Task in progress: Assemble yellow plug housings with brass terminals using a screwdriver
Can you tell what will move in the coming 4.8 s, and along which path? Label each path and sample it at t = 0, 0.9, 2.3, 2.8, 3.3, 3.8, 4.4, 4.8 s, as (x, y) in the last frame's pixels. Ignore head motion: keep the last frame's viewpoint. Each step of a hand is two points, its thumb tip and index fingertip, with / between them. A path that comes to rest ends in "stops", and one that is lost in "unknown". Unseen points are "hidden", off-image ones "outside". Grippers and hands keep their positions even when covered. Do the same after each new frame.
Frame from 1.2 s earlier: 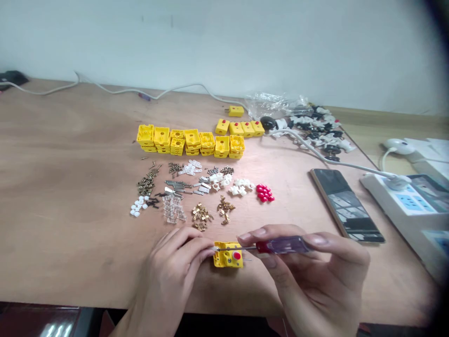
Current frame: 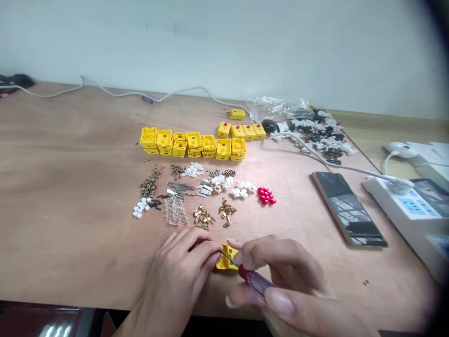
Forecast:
screwdriver with purple and red handle: (248, 276) (257, 267) (246, 266) (247, 268) (242, 263) (245, 263) (238, 270) (236, 267)
left hand: (216, 248)/(225, 253) (219, 256)/(228, 252) (234, 261)/(217, 260) (231, 259)/(216, 258) (227, 257)/(217, 258) (230, 260)/(217, 258) (231, 258)/(218, 256) (234, 260)/(218, 257)
right hand: (249, 288)/(252, 268) (250, 268)/(303, 285) (248, 268)/(270, 290) (247, 273)/(262, 281) (251, 272)/(261, 278) (251, 264)/(262, 270) (248, 266)/(253, 280) (245, 271)/(244, 284)

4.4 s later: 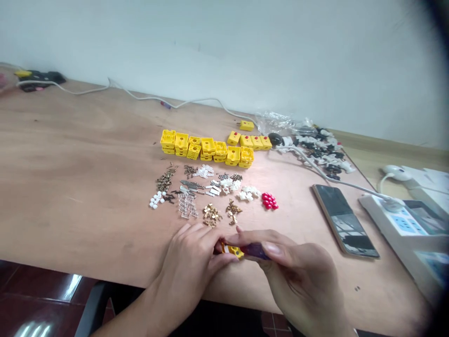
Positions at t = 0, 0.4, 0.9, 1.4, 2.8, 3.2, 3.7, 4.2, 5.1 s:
screwdriver with purple and red handle: (250, 249) (247, 249) (230, 161) (199, 151) (278, 253) (275, 253) (270, 263) (266, 270) (271, 275)
left hand: (236, 251)/(224, 249) (239, 252)/(224, 250) (231, 257)/(225, 248) (233, 264)/(222, 253) (226, 261)/(226, 253) (226, 262)/(226, 252) (228, 262)/(224, 257) (221, 248)/(229, 260) (225, 251)/(233, 260)
right hand: (256, 251)/(265, 248) (253, 256)/(257, 255) (228, 171)/(245, 149) (200, 161)/(209, 144) (279, 265)/(315, 247) (277, 266)/(313, 248) (275, 275)/(306, 259) (268, 279)/(299, 274) (275, 283)/(306, 285)

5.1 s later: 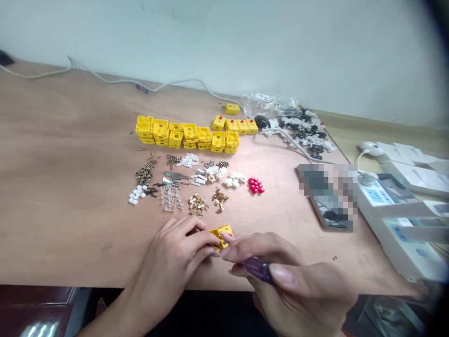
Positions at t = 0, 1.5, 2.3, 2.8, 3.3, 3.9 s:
screwdriver with purple and red handle: (251, 266) (246, 256) (243, 253) (246, 249) (243, 255) (239, 250)
left hand: (212, 240)/(220, 248) (217, 249)/(216, 250) (218, 246)/(216, 249) (220, 247)/(216, 249) (218, 245)/(215, 248) (215, 246)/(212, 243)
right hand: (257, 271)/(284, 280) (241, 257)/(289, 280) (243, 257)/(271, 271) (241, 252)/(279, 262) (241, 264)/(274, 282) (245, 261)/(268, 265)

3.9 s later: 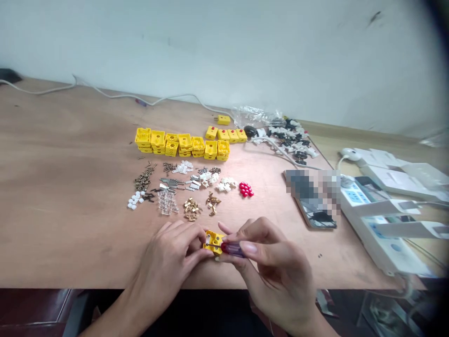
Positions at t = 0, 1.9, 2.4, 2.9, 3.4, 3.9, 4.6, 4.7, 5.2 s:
screwdriver with purple and red handle: (229, 248) (262, 221) stops
yellow plug cover: hidden hidden hidden hidden (195, 161) (230, 245) (220, 238) stops
left hand: (209, 246)/(206, 244) (198, 221)/(203, 224) (186, 143)/(189, 136) (184, 144)/(185, 146) (192, 170)/(193, 176) (228, 254)/(217, 250) (217, 252)/(220, 231) (217, 252)/(220, 230) (218, 252)/(224, 236)
right hand: (233, 256)/(245, 250) (233, 245)/(228, 236) (232, 247)/(232, 224) (239, 243)/(232, 232) (247, 241)/(240, 230) (250, 252)/(240, 244) (240, 245)/(229, 236) stops

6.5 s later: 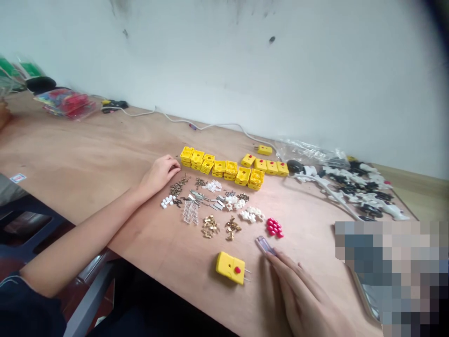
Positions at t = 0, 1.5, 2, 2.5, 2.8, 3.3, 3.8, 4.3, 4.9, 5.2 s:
screwdriver with purple and red handle: (269, 250) (287, 277) (289, 290) (276, 273) (275, 273) (274, 277) (271, 283) (257, 281) (260, 278) (247, 265)
left hand: (181, 168)/(179, 167) (224, 267)/(229, 270) (229, 276)/(233, 262) (231, 274)/(235, 265) (231, 274)/(236, 267) (226, 266)/(236, 264) (232, 268)/(240, 270) (235, 269)/(241, 272) (235, 271)/(236, 272) (236, 273)/(235, 268)
right hand: (283, 279)/(268, 251) (278, 279)/(282, 266) (273, 286)/(282, 275) (269, 277)/(271, 261) (268, 276)/(269, 259) (267, 280)/(266, 263) (262, 287)/(262, 269) (252, 294)/(274, 283) (251, 280)/(275, 278) (253, 279)/(251, 258)

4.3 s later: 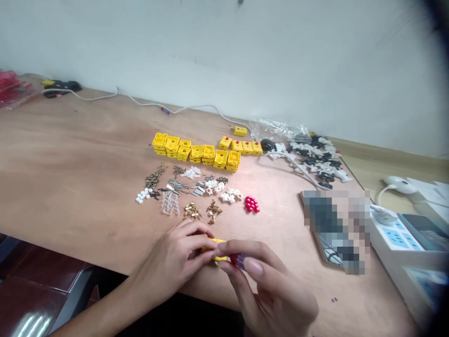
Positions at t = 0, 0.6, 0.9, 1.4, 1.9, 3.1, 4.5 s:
screwdriver with purple and red handle: (237, 260) (240, 258) (226, 248) (231, 249) (235, 248) stops
left hand: (218, 251)/(224, 252) (218, 253)/(219, 254) (219, 254)/(218, 250) (222, 258)/(220, 251) (221, 256)/(219, 252) (221, 261)/(220, 250) (218, 259)/(218, 250)
right hand: (233, 272)/(250, 264) (232, 260)/(251, 259) (233, 259)/(228, 243) (232, 252)/(241, 250) (239, 253)/(252, 246) (236, 251)/(256, 240) (236, 256)/(252, 241)

